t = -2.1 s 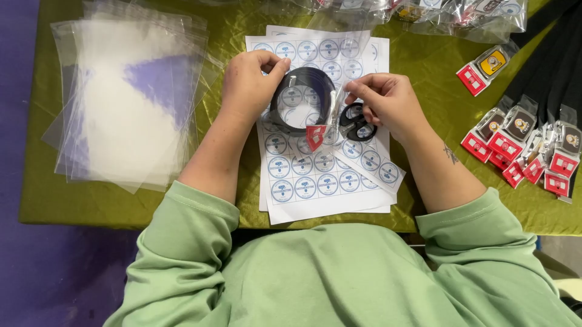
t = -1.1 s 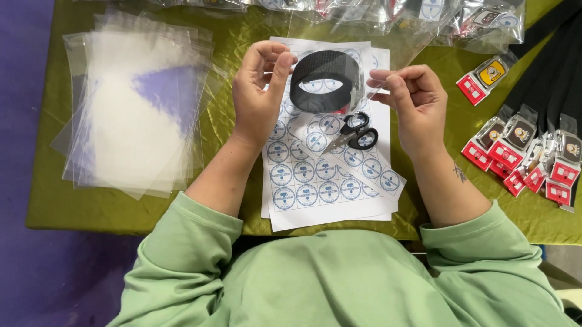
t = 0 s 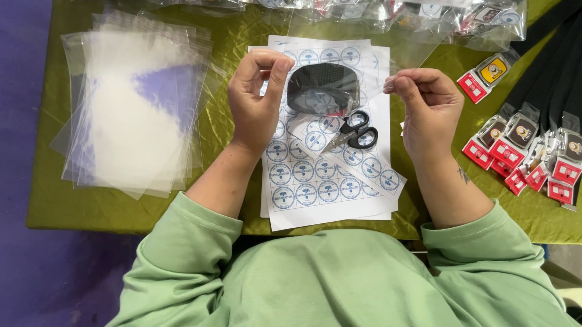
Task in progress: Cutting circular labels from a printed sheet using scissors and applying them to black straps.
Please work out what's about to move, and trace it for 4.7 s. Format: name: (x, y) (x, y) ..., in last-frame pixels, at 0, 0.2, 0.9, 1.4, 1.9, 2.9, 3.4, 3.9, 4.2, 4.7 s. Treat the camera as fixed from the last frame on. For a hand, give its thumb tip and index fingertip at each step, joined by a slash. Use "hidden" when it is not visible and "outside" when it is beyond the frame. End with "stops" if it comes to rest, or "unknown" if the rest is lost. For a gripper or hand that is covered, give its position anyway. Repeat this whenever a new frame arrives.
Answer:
coiled black belt in clear plastic bag: (325, 87) (324, 88) (323, 87) (323, 89) (321, 90) (321, 88) (324, 87) (327, 76) (334, 68) (328, 84)
left hand: (285, 62)/(288, 68) (282, 63)/(286, 72) (279, 59)/(282, 72) (285, 65)/(283, 66) (279, 62)/(261, 56) (283, 59)/(289, 53) (317, 96)/(287, 30) (306, 73)/(282, 30) (291, 61)/(304, 52) (296, 66)/(318, 62)
right hand: (400, 81)/(402, 77) (399, 81)/(402, 75) (393, 81)/(392, 80) (392, 83)/(409, 71) (391, 84)/(419, 77) (391, 87)/(388, 77) (392, 84)/(392, 84) (404, 79)/(398, 81) (394, 82)/(392, 84) (395, 79)/(362, 83)

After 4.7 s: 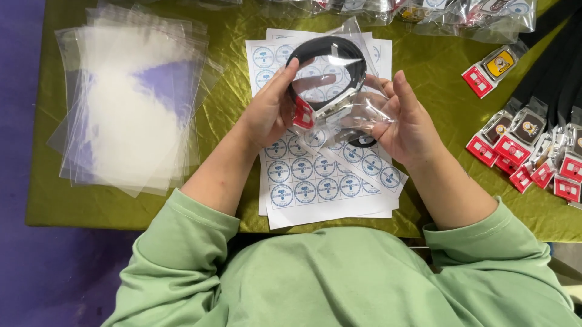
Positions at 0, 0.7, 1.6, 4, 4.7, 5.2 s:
coiled black belt in clear plastic bag: (329, 80) (347, 79) (347, 75) hidden hidden hidden
left hand: (296, 61)/(318, 57) (308, 65)/(320, 70) (316, 76)/(311, 59) (297, 61)/(309, 58) (293, 62)/(305, 56) (308, 85)/(313, 78)
right hand: (398, 75)/(364, 78) (375, 94)/(363, 74) (375, 91)/(365, 79) unknown

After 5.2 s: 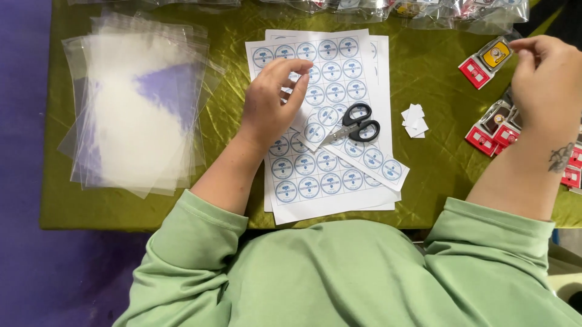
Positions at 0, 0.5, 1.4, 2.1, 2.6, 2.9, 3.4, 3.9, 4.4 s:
black belt with yellow buckle and red tag: (504, 47) (504, 47) (501, 43) (502, 44) (509, 47) (516, 49) (561, 9) (460, 28) (382, 72)
left hand: (305, 78)/(310, 70) (309, 80)/(314, 74) (310, 85)/(317, 78) (323, 118)/(325, 91) (315, 129)/(325, 92) (322, 130)/(326, 94) (330, 135)/(334, 103) (328, 115)/(331, 88) (327, 101)/(338, 87)
right hand: (529, 53)/(509, 49) (523, 78)/(538, 66) (476, 58)/(531, 38) (479, 51)/(527, 40) (490, 55)/(520, 50) (501, 60)/(543, 36) (580, 31)/outside (452, 44)/(452, 26) (345, 137)/(328, 133)

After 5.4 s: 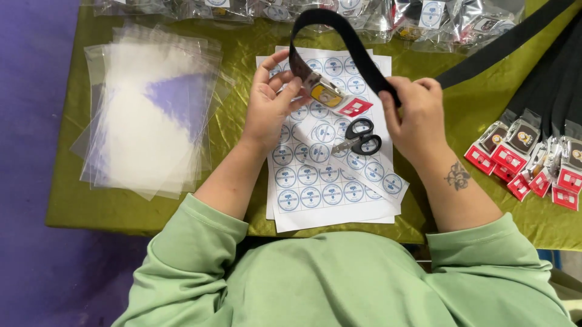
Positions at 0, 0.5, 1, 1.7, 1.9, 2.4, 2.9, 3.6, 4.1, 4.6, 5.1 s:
black belt with yellow buckle and red tag: (358, 53) (350, 100) (386, 40) (367, 129) (367, 112) (394, 126) (395, 176) (416, 182) (419, 154) (425, 80) (420, 76)
left hand: (299, 81)/(287, 56) (306, 87)/(287, 52) (293, 81)/(302, 67) (291, 98)/(294, 105) (306, 108)/(320, 90) (336, 135)/(349, 138) (342, 166)/(337, 169) (314, 93)/(311, 48) (338, 125)/(350, 82) (317, 114)/(323, 102) (305, 103)/(318, 99)
right hand: (384, 91)/(383, 82) (357, 116)/(358, 108) (408, 87)/(402, 64) (387, 118)/(378, 102) (384, 113)/(386, 87) (423, 75)/(430, 90) (515, 97)/(528, 55) (474, 104)/(464, 76) (500, 81)/(475, 82) (371, 124)/(371, 114) (353, 151)/(350, 122)

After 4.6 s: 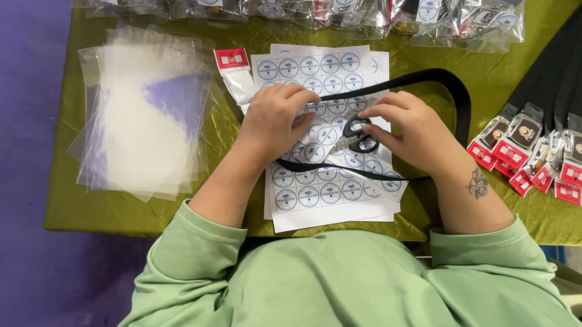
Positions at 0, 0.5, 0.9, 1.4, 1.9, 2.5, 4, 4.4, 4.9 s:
black belt with yellow buckle and red tag: (418, 77) (413, 73) (414, 76) (387, 81) (353, 146) (367, 144) (359, 101) stops
black-handled scissors: (356, 136) (338, 149) (341, 147) (341, 147) (341, 147) (341, 147) (391, 139) (407, 137) (407, 137)
cut strip of blue round labels: (356, 162) (346, 163) (348, 166) (348, 166) (348, 166) (348, 166) (348, 166) (345, 164) (339, 164)
left hand: (310, 114)/(316, 102) (297, 103)/(311, 98) (349, 164)/(359, 113) (318, 136)/(319, 111) (329, 156)/(323, 146) (331, 138)/(344, 125) (316, 130)/(328, 90) (312, 111)/(322, 92) (308, 113)/(327, 98)
right hand: (364, 123)/(363, 114) (346, 150)/(343, 121) (344, 139)/(371, 113) (385, 110)/(385, 88) (381, 120)/(381, 134) (385, 105)/(381, 99) (415, 143)/(402, 132) (332, 174)/(323, 139) (328, 181)/(318, 161)

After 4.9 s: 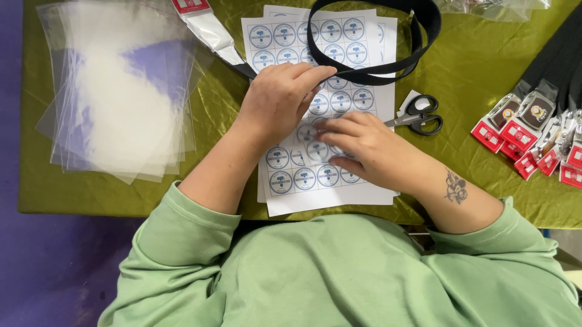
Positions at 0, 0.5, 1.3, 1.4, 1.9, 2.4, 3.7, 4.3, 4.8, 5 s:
black belt with yellow buckle and red tag: (364, 74) (362, 80) (360, 81) (358, 81) (352, 80) (338, 105) (349, 74) (342, 72) (345, 75) (348, 74)
black-handled scissors: (416, 116) (409, 116) (441, 116) (441, 116) (441, 116) (441, 116) (441, 116) (441, 116) (441, 116) hidden
cut strip of blue round labels: (341, 145) (357, 149) stops
left hand: (308, 86)/(330, 70) (316, 103)/(333, 94) (255, 94)/(273, 61) (238, 74)/(257, 56) (273, 68)/(270, 78) (281, 72)/(290, 58) (293, 69)/(301, 57) (274, 81)/(292, 61) (268, 82)/(296, 64) (267, 80)/(296, 62)
right hand: (328, 163)/(318, 141) (404, 114)/(407, 98) (379, 90)/(378, 76) (370, 99)/(375, 73) (365, 90)/(357, 72) (367, 92)/(354, 107) (407, 59)/(406, 29) (334, 137)/(320, 124) (367, 128)/(354, 129) (382, 119)/(372, 122)

